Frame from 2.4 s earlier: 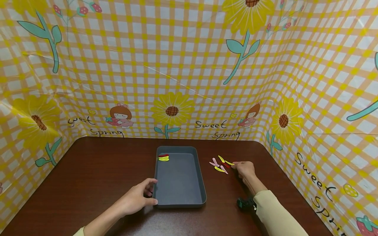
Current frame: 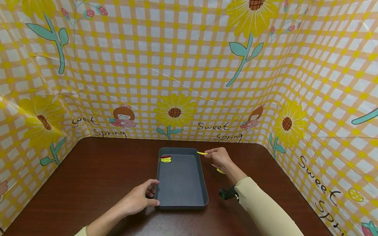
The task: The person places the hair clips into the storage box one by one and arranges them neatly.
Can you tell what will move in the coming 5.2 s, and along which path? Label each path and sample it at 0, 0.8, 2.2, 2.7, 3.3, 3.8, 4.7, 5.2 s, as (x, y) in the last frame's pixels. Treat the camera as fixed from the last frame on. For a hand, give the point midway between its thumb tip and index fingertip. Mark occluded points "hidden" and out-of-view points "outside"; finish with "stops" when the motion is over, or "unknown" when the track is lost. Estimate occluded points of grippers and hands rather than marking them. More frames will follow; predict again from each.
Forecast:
yellow hair clip: (202, 153) (189, 153) (173, 158) (169, 160) (166, 162) stops
right hand: (215, 153) (202, 153) (186, 157) (182, 160) (180, 162) stops

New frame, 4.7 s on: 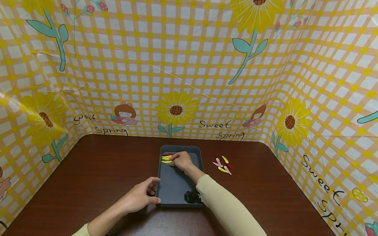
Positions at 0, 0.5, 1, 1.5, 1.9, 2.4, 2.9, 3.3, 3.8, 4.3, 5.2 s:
right hand: (180, 161) (180, 160) (185, 157) (195, 153) (204, 152) (215, 151) (222, 152) (227, 154) (232, 156) (237, 159) (239, 164)

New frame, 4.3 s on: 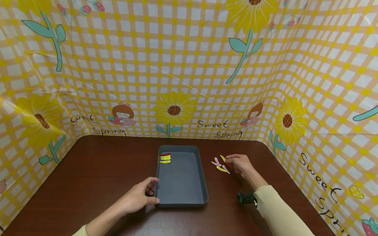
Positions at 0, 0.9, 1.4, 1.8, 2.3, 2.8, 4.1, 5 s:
red hair clip: (229, 165) (229, 164) (228, 164) (228, 164) (226, 164) (227, 164) (227, 164) (215, 154)
right hand: (235, 158) (237, 163) (237, 164) (238, 164) (237, 164) (239, 163) (238, 163) (227, 154)

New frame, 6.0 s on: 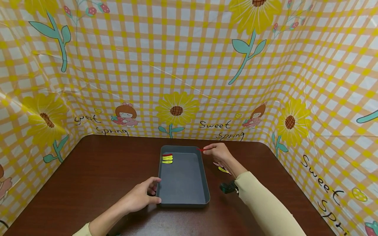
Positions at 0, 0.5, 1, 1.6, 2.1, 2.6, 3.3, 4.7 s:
red hair clip: (202, 150) (194, 149) (186, 152) (177, 156) (171, 160) (168, 164) stops
right hand: (213, 150) (205, 150) (197, 152) (190, 156) (184, 160) (181, 163) (180, 164) (190, 158)

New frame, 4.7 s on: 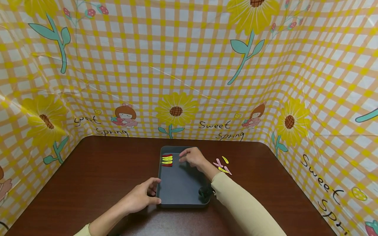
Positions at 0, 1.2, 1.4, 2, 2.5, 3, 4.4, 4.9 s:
right hand: (190, 158) (216, 150) (220, 150) (230, 152) (234, 155) (235, 158) (234, 161) (235, 161)

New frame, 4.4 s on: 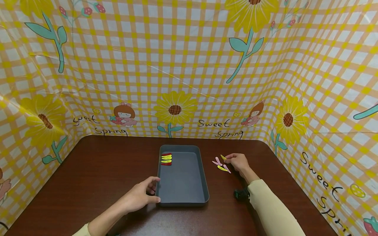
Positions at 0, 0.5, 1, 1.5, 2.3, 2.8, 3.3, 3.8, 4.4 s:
yellow hair clip: (224, 157) (223, 158) (221, 160) (222, 160) (223, 159) (223, 158) (222, 155) (218, 150) (210, 145)
right hand: (234, 159) (234, 159) (232, 159) (234, 159) (235, 159) (235, 158) (234, 155) (231, 150) (223, 145)

